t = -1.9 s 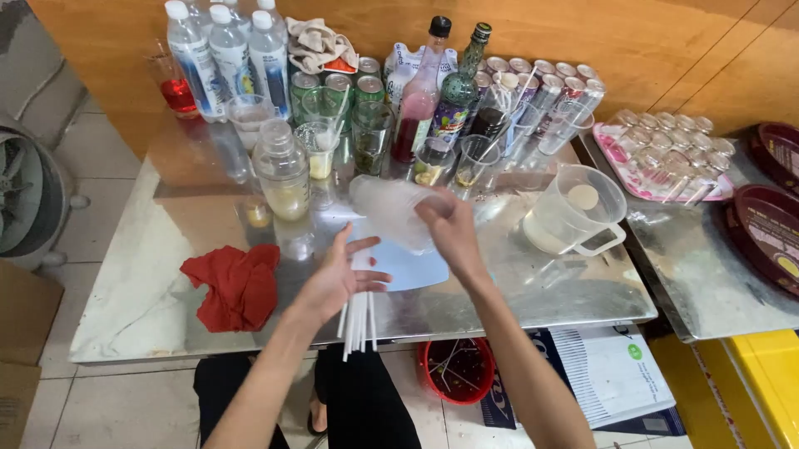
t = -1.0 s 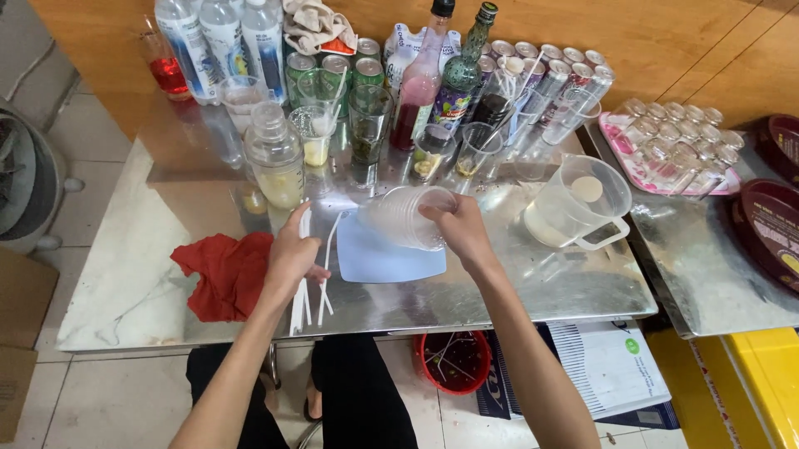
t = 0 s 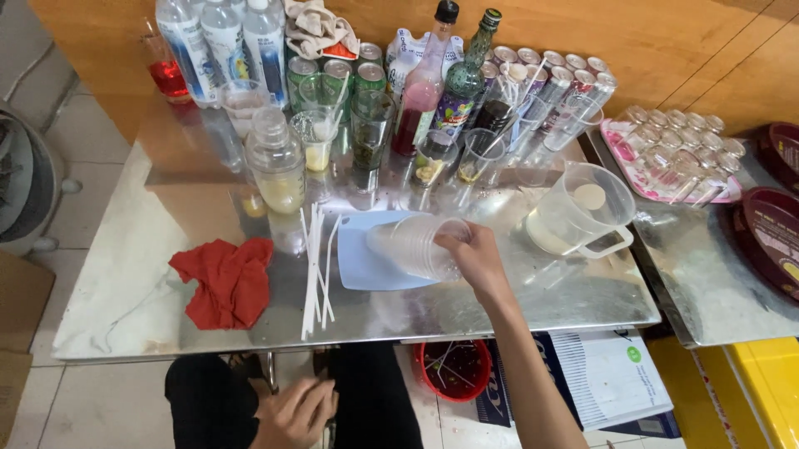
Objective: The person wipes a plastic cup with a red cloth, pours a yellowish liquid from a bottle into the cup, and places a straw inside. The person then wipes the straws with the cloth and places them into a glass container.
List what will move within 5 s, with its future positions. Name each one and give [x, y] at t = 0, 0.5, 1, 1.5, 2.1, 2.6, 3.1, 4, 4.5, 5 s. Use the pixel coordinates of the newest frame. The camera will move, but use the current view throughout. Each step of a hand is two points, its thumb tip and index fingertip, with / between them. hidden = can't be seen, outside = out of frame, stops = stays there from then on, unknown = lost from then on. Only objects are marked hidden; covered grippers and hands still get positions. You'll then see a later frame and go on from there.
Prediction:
stack of clear plastic cups: [418, 246] [387, 206] [392, 175] [416, 218] [423, 259] [399, 204] [367, 194] [507, 216] [505, 227] [505, 227]
clear plastic cup: hidden hidden hidden hidden hidden [409, 188] [475, 172] [553, 310] [491, 296] [200, 274]
red cloth: [226, 282] [226, 282] [226, 282] [226, 282] [226, 282] [226, 282] [226, 282] [226, 282] [226, 282] [252, 280]
right hand: [436, 235]/[434, 236] [412, 192]/[400, 186] [411, 162]/[401, 159] [427, 200]/[446, 195] [426, 238]/[426, 253] [420, 185]/[433, 204] [510, 170]/[504, 191] [585, 314]/[570, 345] [521, 292]/[506, 310] [252, 245]/[254, 259]

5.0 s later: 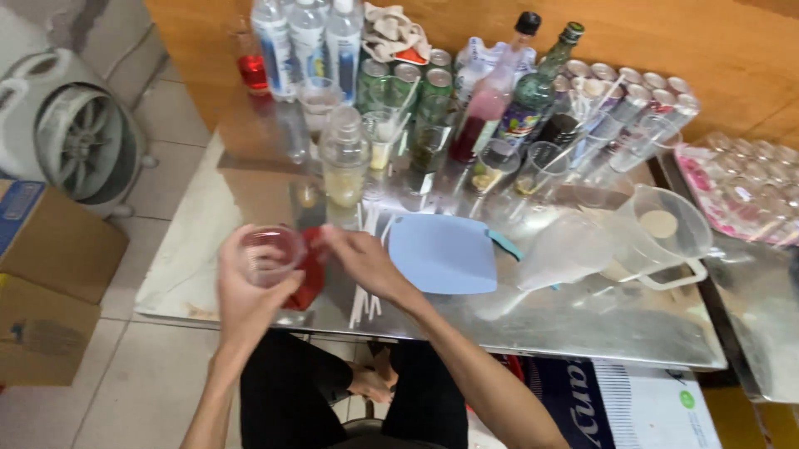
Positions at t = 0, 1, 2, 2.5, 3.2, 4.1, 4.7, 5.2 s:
clear plastic cup: [270, 257] [388, 239] [397, 224] [367, 220] [355, 217] [408, 264] [410, 240] [409, 241]
red cloth: [306, 268] [404, 232] [406, 240] [387, 238] [426, 265] [418, 288] [391, 246] [406, 262]
left hand: [302, 277]/[256, 228] [399, 244]/[375, 219] [415, 227]/[395, 210] [385, 201]/[371, 189] [396, 225]/[372, 190] [418, 277]/[436, 243] [399, 195]/[402, 205] [413, 208]/[408, 202]
right hand: [320, 235]/[317, 249] [425, 208]/[405, 207] [405, 234]/[411, 214] [399, 242]/[399, 223] [463, 213]/[435, 224] [412, 294]/[408, 281] [374, 284]/[391, 249] [479, 211]/[429, 225]

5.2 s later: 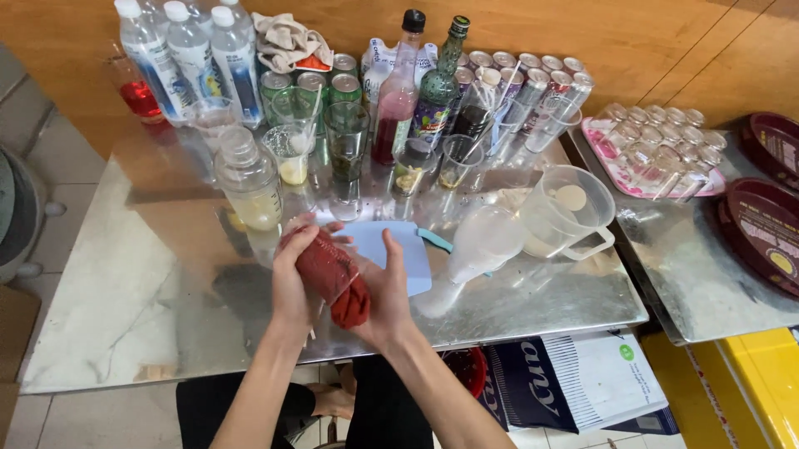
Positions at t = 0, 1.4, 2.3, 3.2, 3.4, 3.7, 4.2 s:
clear plastic cup: [321, 262] [338, 265] [336, 273] [348, 272] [340, 267] [341, 271] [314, 271]
red cloth: [335, 279] [336, 270] [348, 307] [360, 299] [350, 296] [355, 298] [322, 286]
left hand: [317, 228]/[315, 222] [325, 233]/[321, 225] [359, 256]/[339, 231] [356, 247]/[339, 217] [368, 233]/[340, 218] [368, 257]/[335, 213] [323, 242]/[303, 247]
right hand: [380, 222]/[332, 244] [330, 296]/[324, 238] [392, 267]/[339, 250] [399, 242]/[342, 255] [374, 236]/[337, 281] [404, 242]/[340, 245] [290, 328]/[300, 256]

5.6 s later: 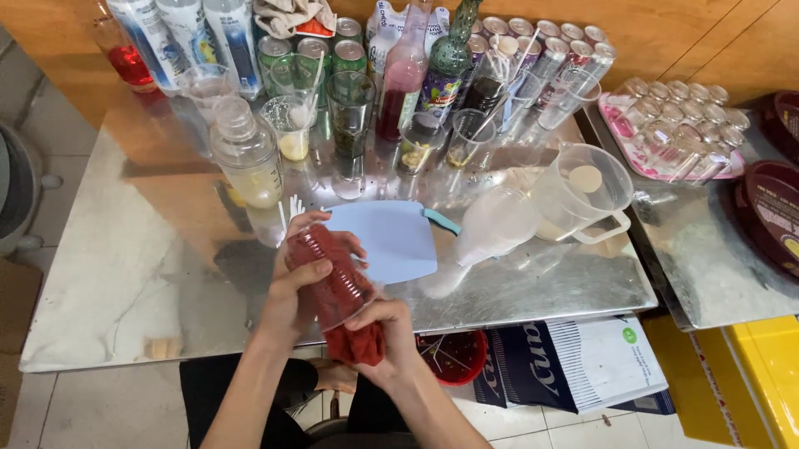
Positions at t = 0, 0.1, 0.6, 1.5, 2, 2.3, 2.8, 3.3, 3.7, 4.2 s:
clear plastic cup: [328, 274] [343, 265] [319, 288] [258, 244] [266, 252] [300, 249] [304, 245] [299, 250] [299, 253] [338, 257]
red cloth: [342, 306] [353, 292] [350, 330] [387, 310] [363, 306] [370, 301] [370, 296] [353, 281] [339, 304] [384, 278]
left hand: [334, 266]/[326, 219] [336, 256]/[325, 220] [315, 276]/[316, 234] [200, 236]/[240, 213] [242, 234]/[285, 226] [266, 229]/[297, 220] [284, 225]/[287, 223] [303, 226]/[278, 212] [297, 230]/[270, 211] [355, 245]/[321, 212]
right hand: [346, 326]/[334, 273] [336, 321]/[335, 251] [367, 349]/[338, 293] [399, 328]/[381, 276] [372, 313]/[366, 283] [375, 308]/[375, 278] [373, 305]/[380, 282] [350, 309]/[349, 292] [348, 313]/[328, 284] [410, 258]/[382, 241]

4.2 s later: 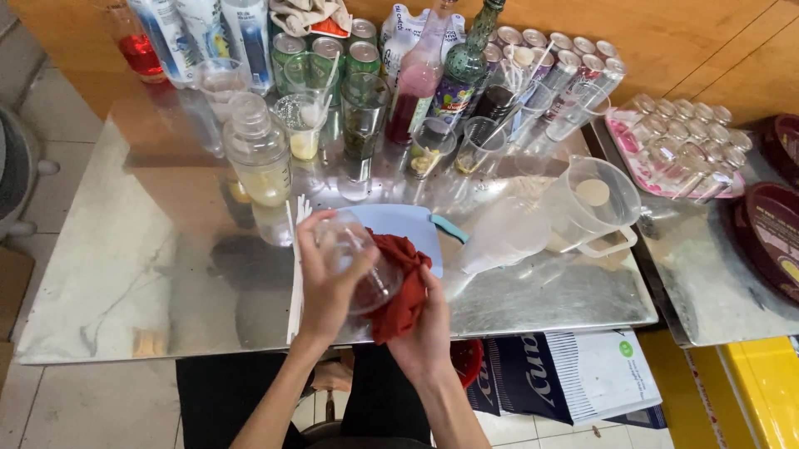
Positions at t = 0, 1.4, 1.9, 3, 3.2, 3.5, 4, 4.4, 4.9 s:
clear plastic cup: [353, 262] [367, 272] [322, 241] [243, 257] [246, 238] [249, 239] [175, 219] [191, 213] [187, 214]
red cloth: [396, 284] [396, 266] [380, 323] [371, 343] [363, 348] [358, 336] [358, 342] [372, 338] [360, 304]
left hand: [372, 251]/[336, 216] [371, 246]/[364, 209] [339, 230]/[303, 203] [200, 234]/[234, 227] [227, 249]/[228, 241] [236, 262]/[247, 255] [220, 239]/[184, 213] [225, 239]/[175, 208] [222, 236]/[158, 196]
right hand: [423, 266]/[394, 246] [400, 263]/[386, 239] [429, 294]/[392, 279] [414, 296]/[368, 309] [402, 298]/[354, 308] [394, 290]/[357, 297] [394, 297]/[351, 300] [405, 297]/[371, 295] [402, 274]/[378, 270]

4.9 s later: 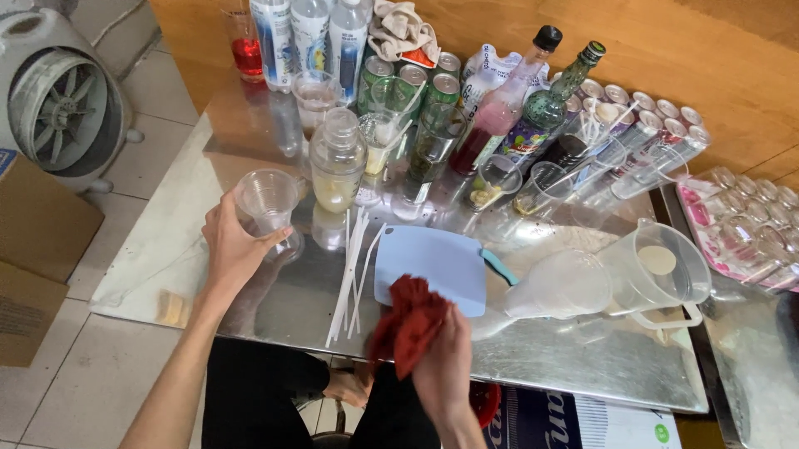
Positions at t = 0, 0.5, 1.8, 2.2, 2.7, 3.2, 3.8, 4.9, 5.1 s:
red cloth: [408, 324] [437, 275] [437, 284] [438, 284] [449, 299] stops
clear cocktail shaker with yellowish liquid: [337, 165] [337, 165] [337, 165] [337, 165] [337, 165] [343, 169] [355, 222] [335, 294] [316, 310]
clear shaker cap: [341, 125] [341, 125] [341, 125] [341, 125] [341, 125] [358, 124] [387, 160] [384, 248] [432, 184]
left hand: [292, 232]/[245, 185] [292, 226]/[239, 181] [287, 227]/[232, 187] [286, 228]/[227, 184] [291, 250]/[216, 206] [297, 306]/[256, 279] [371, 285]/[327, 207] [353, 347]/[318, 267] [330, 359]/[298, 281]
right hand: [455, 304]/[430, 295] [439, 275]/[447, 255] [426, 294]/[441, 274] [433, 291]/[449, 275] [343, 172]/[380, 141] [316, 171]/[371, 128] [342, 240]/[365, 178] [362, 251]/[372, 237] [426, 186]/[402, 179]

